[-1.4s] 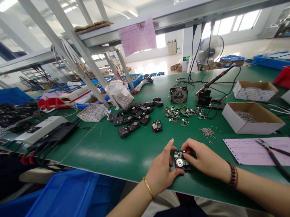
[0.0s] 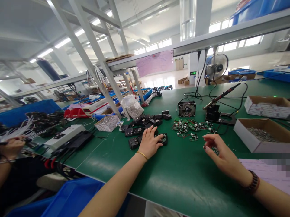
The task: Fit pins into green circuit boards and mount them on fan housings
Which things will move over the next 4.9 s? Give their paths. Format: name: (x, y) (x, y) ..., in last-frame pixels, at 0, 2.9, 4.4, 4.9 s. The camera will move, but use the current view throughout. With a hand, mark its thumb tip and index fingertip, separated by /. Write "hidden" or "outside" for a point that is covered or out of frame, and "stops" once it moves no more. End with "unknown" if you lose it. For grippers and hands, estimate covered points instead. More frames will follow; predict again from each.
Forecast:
left hand: (162, 145)/(163, 135) (197, 143)/(199, 134) unknown

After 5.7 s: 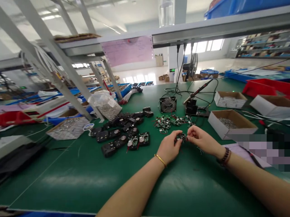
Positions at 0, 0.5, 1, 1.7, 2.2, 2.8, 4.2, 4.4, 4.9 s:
green circuit board: (182, 137) (182, 137) (182, 138) (176, 133) (177, 134) (178, 135) (180, 135) (180, 136) (175, 132)
left hand: (181, 141)/(182, 133) (181, 140)/(182, 133) (180, 140)/(182, 132) (175, 136)/(177, 129) (176, 137)/(177, 130) (178, 138)/(179, 130) (180, 139)/(182, 131) (180, 139)/(182, 131) (174, 135)/(176, 128)
right hand: (185, 138)/(187, 136) (186, 138)/(188, 135) (187, 137)/(188, 133) (189, 140)/(190, 141) (190, 140)/(191, 136) (190, 134)/(191, 135) (183, 135)/(184, 133) (183, 137)/(183, 135) (187, 134)/(182, 130)

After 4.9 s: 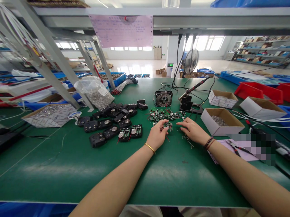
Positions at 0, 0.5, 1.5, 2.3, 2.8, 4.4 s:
green circuit board: (168, 127) (169, 127) (173, 133) (171, 130) (174, 134) (177, 133)
left hand: (168, 129)/(169, 122) (168, 129)/(169, 122) (173, 133)/(174, 130) (169, 130)/(170, 126) (172, 133)/(173, 130) unknown
right hand: (179, 129)/(175, 124) (178, 130)/(177, 130) (175, 131)/(175, 132) (183, 138)/(182, 136) (177, 131)/(177, 132) (180, 132)/(179, 131)

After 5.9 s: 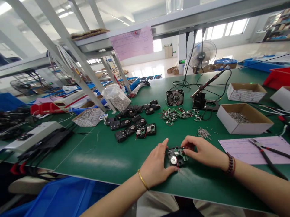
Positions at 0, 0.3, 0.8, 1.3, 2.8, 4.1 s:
green circuit board: (178, 153) (177, 156) (178, 158) (179, 158) hidden (157, 130)
black fan housing: (176, 159) (178, 161) (178, 161) (179, 161) hidden (156, 131)
left hand: (176, 171)/(168, 140) (177, 172)/(172, 143) (178, 174)/(174, 149) (179, 170)/(178, 154) (169, 123)/(165, 120) (187, 135)/(187, 128)
right hand: (184, 152)/(183, 150) (182, 155)/(180, 153) (181, 155)/(180, 154) (181, 154)/(182, 149) (192, 125)/(189, 123) (195, 125)/(193, 122)

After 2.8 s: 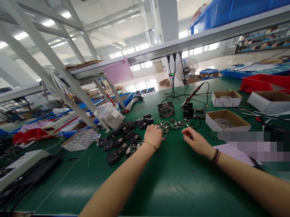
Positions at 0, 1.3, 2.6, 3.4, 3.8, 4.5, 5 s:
green circuit board: hidden (183, 144) (180, 142) stops
left hand: (163, 136)/(159, 134) (180, 146)/(180, 139) (178, 145)/(178, 140) (178, 144)/(178, 139) (176, 142)/(176, 138) (178, 145)/(177, 138) (179, 145)/(178, 138)
right hand: (184, 136)/(182, 134) (187, 136)/(184, 133) (182, 143)/(186, 139) (186, 143)/(187, 139) (193, 145)/(193, 146) (180, 141)/(186, 138) (180, 140)/(186, 137)

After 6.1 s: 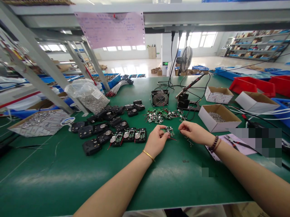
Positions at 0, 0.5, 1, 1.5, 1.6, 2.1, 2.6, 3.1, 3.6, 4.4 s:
green circuit board: (169, 131) (170, 133) (170, 133) (170, 131) (170, 131) (170, 131) (170, 131) (170, 131) (170, 131) (177, 134)
left hand: (168, 133)/(167, 129) (170, 136)/(169, 131) (172, 136)/(171, 131) (168, 133)/(168, 128) (168, 133)/(168, 129) (168, 133)/(168, 129) (169, 133)/(168, 129) (169, 134)/(168, 130) (170, 134)/(169, 130) (140, 126)/(145, 122)
right hand: (181, 132)/(180, 131) (176, 132)/(173, 133) (174, 133)/(173, 133) (185, 131)/(185, 130) (184, 132)/(184, 131) (183, 128)/(184, 128) (177, 133)/(175, 134) (173, 134)/(173, 135) (173, 134)/(174, 132) (179, 133)/(178, 130)

